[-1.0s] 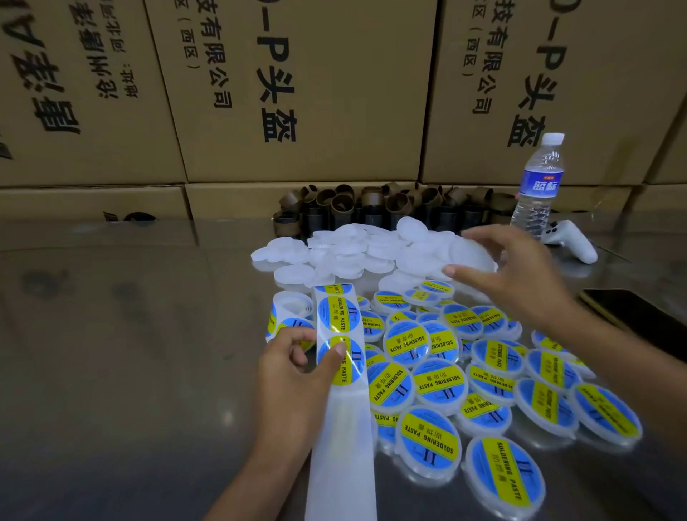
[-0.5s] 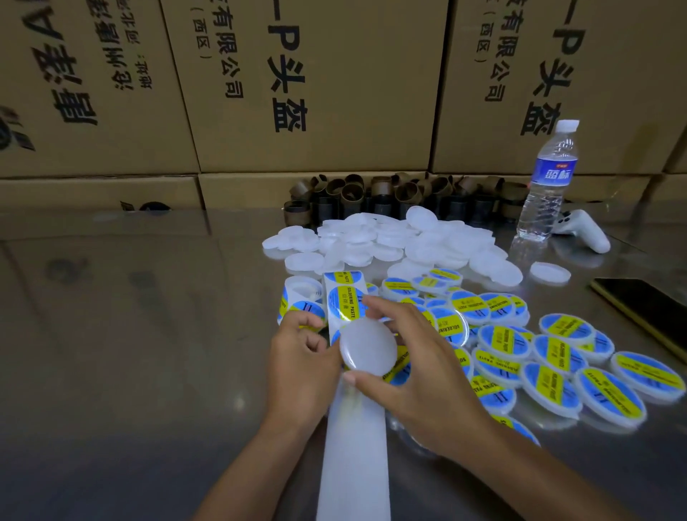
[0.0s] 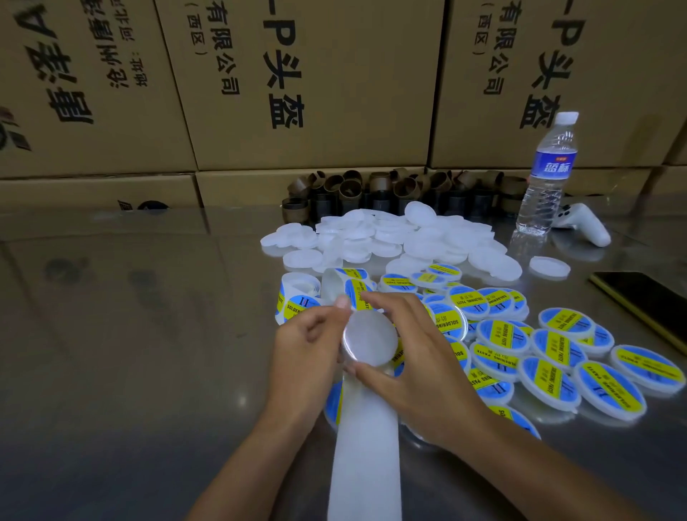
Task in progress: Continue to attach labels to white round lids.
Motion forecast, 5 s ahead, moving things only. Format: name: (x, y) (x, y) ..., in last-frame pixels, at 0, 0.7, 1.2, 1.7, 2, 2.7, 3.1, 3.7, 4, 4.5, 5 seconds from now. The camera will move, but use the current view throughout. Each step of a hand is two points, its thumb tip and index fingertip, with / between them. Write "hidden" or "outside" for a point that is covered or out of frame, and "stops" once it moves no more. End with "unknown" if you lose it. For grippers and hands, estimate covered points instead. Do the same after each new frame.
white round plastic lid: (370, 337) (339, 332) (340, 340) (334, 337) (333, 336) (324, 333) (317, 331) (315, 330) (302, 309) (354, 336) (351, 339)
long label backing paper strip: (366, 406) (378, 393) (396, 387) (383, 396) (380, 397) (378, 400) (374, 397) (362, 399) (359, 411) stops
round blue and yellow sticker: hidden (375, 335) (381, 327) (378, 341) (375, 343) (372, 358) (375, 356) (374, 258) (392, 258) (407, 246) (374, 319)
left hand: (345, 296)/(359, 318) (339, 315)/(350, 316) (330, 325)/(356, 319) (365, 318)/(378, 319) (361, 317)/(375, 315) (356, 313)/(365, 322) (353, 311)/(352, 317) (344, 309)/(349, 312) (303, 297)/(299, 274) (356, 321)/(365, 306) (366, 321)/(374, 302)
right hand: (345, 363)/(352, 295) (370, 337)/(383, 280) (385, 323)/(389, 291) (380, 327)/(377, 303) (375, 329)/(375, 306) (375, 338)/(376, 331) (393, 345)/(392, 343) (364, 371)/(361, 276) (363, 364)/(379, 275) (412, 311)/(399, 261) (398, 313)/(382, 310)

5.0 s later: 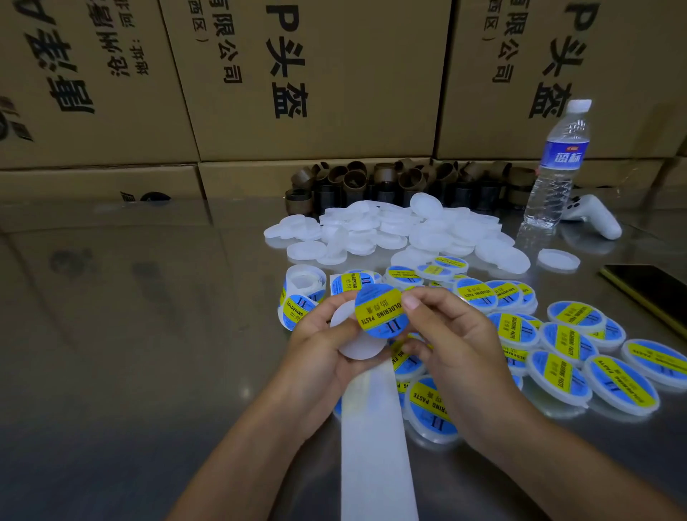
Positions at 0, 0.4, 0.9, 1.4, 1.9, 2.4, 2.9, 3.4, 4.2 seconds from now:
white round plastic lid: (356, 331) (362, 326) (370, 327) (375, 328) (377, 329) (379, 335) (376, 335) (387, 316) (380, 302)
round blue and yellow sticker: (381, 310) (371, 328) (371, 328) (375, 328) (377, 329) (379, 335) (376, 335) (387, 316) (380, 302)
left hand: (372, 313)/(379, 294) (340, 286)/(377, 293) (337, 280)/(388, 293) (388, 339)/(399, 294) (385, 325)/(398, 295) (385, 321)/(402, 301) (379, 309)/(400, 305) (393, 328)/(394, 299) (371, 301)/(380, 293)
right hand: (406, 305)/(389, 301) (381, 328)/(385, 322) (376, 321)/(389, 319) (379, 318)/(390, 319) (381, 319)/(392, 320) (389, 316)/(400, 328) (385, 309)/(397, 320) (400, 297)/(401, 305) (382, 319)/(388, 284)

